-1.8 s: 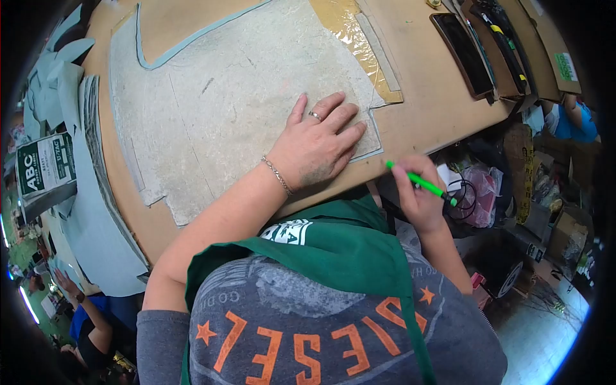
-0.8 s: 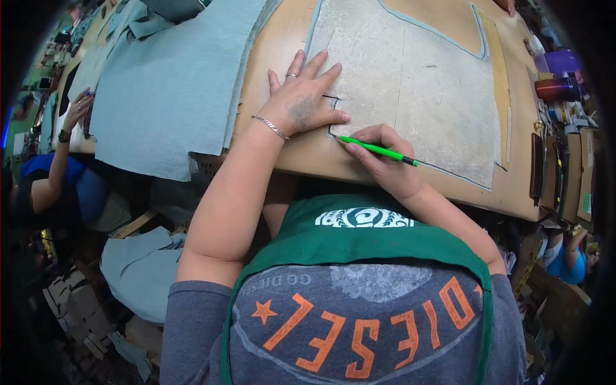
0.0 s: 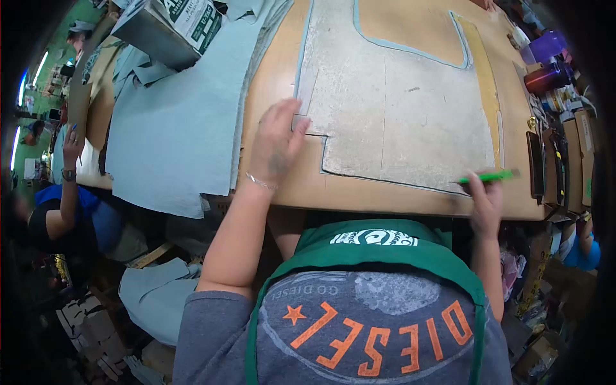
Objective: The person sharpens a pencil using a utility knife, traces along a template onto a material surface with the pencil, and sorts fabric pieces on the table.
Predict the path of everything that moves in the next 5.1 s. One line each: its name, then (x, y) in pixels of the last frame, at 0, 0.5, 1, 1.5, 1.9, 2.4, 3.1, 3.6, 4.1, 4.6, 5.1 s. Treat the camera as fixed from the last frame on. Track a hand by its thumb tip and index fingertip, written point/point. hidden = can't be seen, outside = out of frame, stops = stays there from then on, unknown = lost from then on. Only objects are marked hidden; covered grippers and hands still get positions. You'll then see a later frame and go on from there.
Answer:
green pencil: (489, 177) (350, 103) (344, 140) (485, 132) (484, 149) (392, 55) (283, 86) (302, 24) outside (288, 38) (284, 83)
left hand: (309, 126)/(301, 103) (360, 215)/(353, 181) (357, 216)/(348, 192) (362, 191)/(352, 154) (377, 134)/(362, 95) (380, 88)/(359, 59) (374, 89)/(346, 54) (372, 81)/(343, 53) (374, 81)/(347, 54) (370, 90)/(349, 64) (369, 75)/(348, 55)
right hand: (472, 177)/(474, 173) (331, 123)/(337, 116) (322, 160)/(329, 152) (478, 125)/(475, 128) (481, 144)/(480, 145) (375, 66)/(375, 63) (281, 113)/(290, 103) (299, 42)/(304, 35) outside (284, 61)/(286, 53) (282, 109)/(285, 98)

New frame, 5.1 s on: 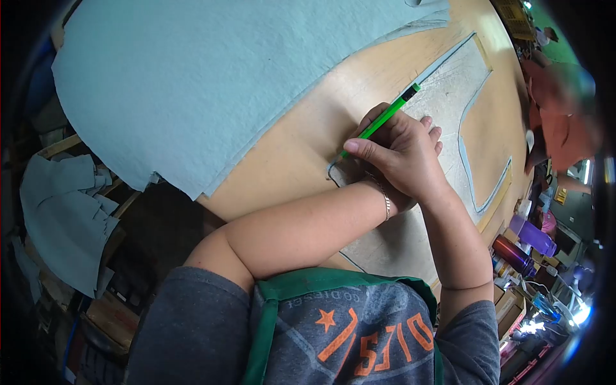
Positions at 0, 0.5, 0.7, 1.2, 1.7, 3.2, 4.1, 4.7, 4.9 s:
green pencil: (379, 121) (470, 59) (490, 42) (511, 157) (484, 205) (501, 46) (493, 101) (490, 201) (496, 219)
left hand: (433, 175)/(437, 136) (428, 192)/(440, 145) (429, 192)/(441, 144) (429, 191)/(442, 144) (448, 165)/(458, 132) (482, 74)/(485, 64) (482, 74)/(483, 62) stops
right hand: (348, 148)/(360, 136) (448, 59)/(452, 56) (474, 37)/(475, 37) (502, 138)/(500, 141) (485, 191)/(482, 193) (491, 41)/(492, 46) (488, 95)/(496, 96) (479, 189)/(483, 191) (487, 212)/(488, 212)

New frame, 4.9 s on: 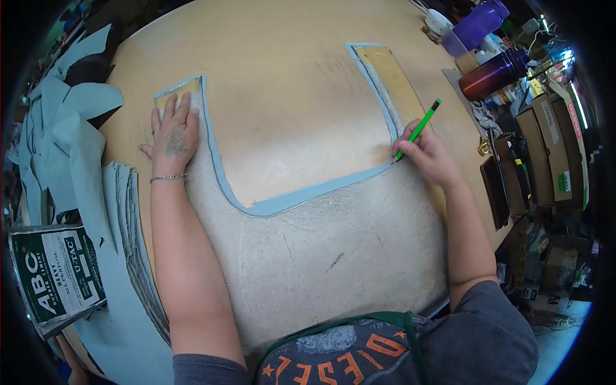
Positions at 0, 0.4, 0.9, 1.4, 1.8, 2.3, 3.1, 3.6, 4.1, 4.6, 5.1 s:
green pencil: (419, 128) (444, 78) (445, 127) (436, 127) (432, 132) (433, 129) (464, 129) (383, 142) (411, 104) (353, 18) (401, 130)
left hand: (192, 112)/(183, 96) (192, 114)/(182, 98) (266, 99)/(260, 79) (376, 108)/(364, 87) (376, 108)/(363, 85) (374, 108)/(361, 83) (434, 237)/(439, 204) (431, 237)/(429, 212) (432, 236)/(435, 204) (431, 236)/(435, 205) (406, 233)/(409, 215)
right hand: (399, 143)/(402, 139) (428, 84)/(427, 82) (444, 143)/(445, 143) (436, 147)/(437, 142) (434, 151)/(434, 140) (434, 154)/(435, 139) (451, 133)/(440, 136) (365, 160)/(366, 153) (397, 123)/(399, 117) (343, 30)/(348, 29) (381, 138)/(380, 132)

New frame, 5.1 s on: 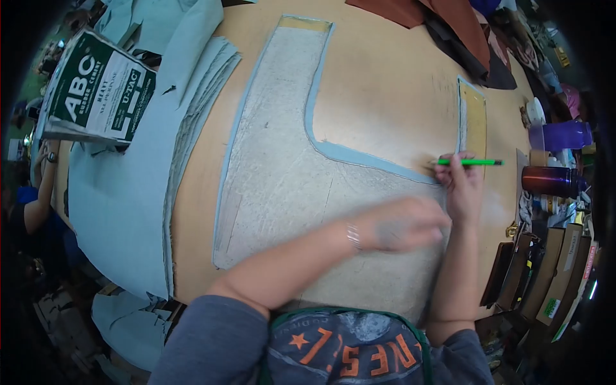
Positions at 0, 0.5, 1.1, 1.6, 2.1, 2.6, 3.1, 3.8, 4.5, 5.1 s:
green pencil: (469, 163) (372, 45) (328, 82) (447, 169) (487, 129) (499, 86) (483, 78) (491, 79) (516, 174) (483, 252)
U-shaped cardboard template: (322, 202) (322, 202) (322, 202) (322, 202) (322, 202) (322, 202) (322, 202) (322, 202) (322, 202) (348, 214)
left hand: (433, 236)/(441, 225) (306, 64)/(308, 44) unknown
right hand: (452, 158)/(453, 154) (348, 41)/(352, 45) (309, 81)/(318, 77) (421, 173)/(426, 168) (473, 132)/(474, 129) (489, 74)/(486, 78) (472, 73)/(473, 77) (477, 77)/(481, 81) (512, 164)/(505, 165) (478, 266)/(476, 259)

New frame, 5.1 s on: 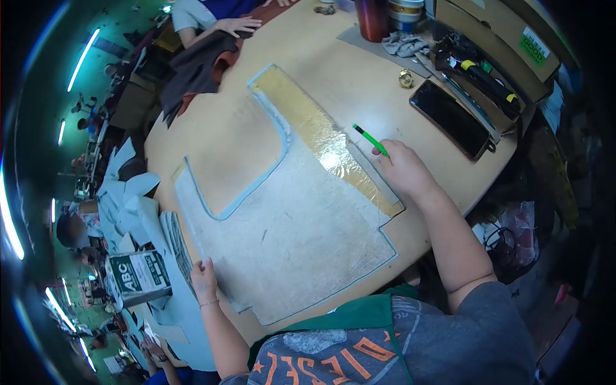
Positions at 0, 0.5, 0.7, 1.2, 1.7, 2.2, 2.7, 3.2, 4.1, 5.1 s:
green pencil: (372, 141) (364, 144) (363, 143) (412, 149) (383, 142) (440, 215) (375, 157) (378, 152) (457, 164) (526, 214)
U-shaped cardboard template: (289, 226) (292, 237) (292, 239) (287, 232) (287, 232) (287, 232) (279, 246) (264, 252) (283, 270) (327, 267)
light blue U-shaped fabric piece: (252, 189) (252, 189) (252, 189) (252, 189) (252, 189) (252, 189) (252, 189) (252, 189) (252, 189) (314, 184)
left hand: (209, 258)/(201, 260) (218, 273)/(212, 273) (218, 274)/(212, 272) (374, 213)/(363, 177) (372, 200)/(350, 157) (374, 201)/(349, 159) (218, 282)/(208, 282) (209, 287)/(205, 286) (231, 316)/(219, 307) (226, 289)/(230, 278)
right hand: (382, 153)/(378, 150) (369, 160)/(371, 157) (367, 159)/(370, 156) (390, 150)/(389, 149) (365, 148)/(368, 145) (424, 225)/(425, 221) (381, 169)/(380, 164) (366, 176)/(373, 161) (448, 177)/(440, 157) (500, 239)/(488, 189)

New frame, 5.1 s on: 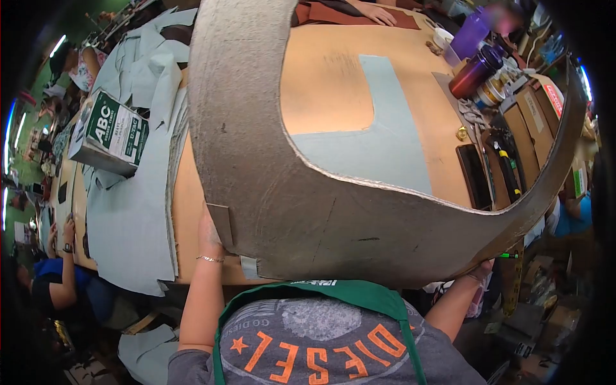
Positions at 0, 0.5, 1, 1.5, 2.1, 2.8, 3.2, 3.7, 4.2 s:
green pencil: (506, 256) (465, 162) (429, 169) (428, 169) (432, 169) (438, 158) (431, 163) (431, 165) (423, 247)
U-shaped cardboard template: (346, 226) (342, 186) stops
light blue U-shaped fabric piece: (361, 154) (219, 224) (212, 229) (212, 224) (119, 267) (151, 382) (165, 363) (147, 360) (146, 359)
left hand: (217, 198)/(224, 191) (192, 232)/(168, 225) (193, 248)/(178, 249) (191, 222)/(182, 221) (82, 244)/(91, 220) outside outside (176, 364)/(169, 364) (163, 252)/(148, 244)
right hand: (485, 265)/(486, 231) (455, 164)/(460, 165) (422, 174)/(430, 174) (423, 173)/(431, 174) (425, 173)/(432, 177) (432, 164)/(442, 164) (427, 169)/(436, 169) (425, 168)/(433, 169) (412, 251)/(417, 250)

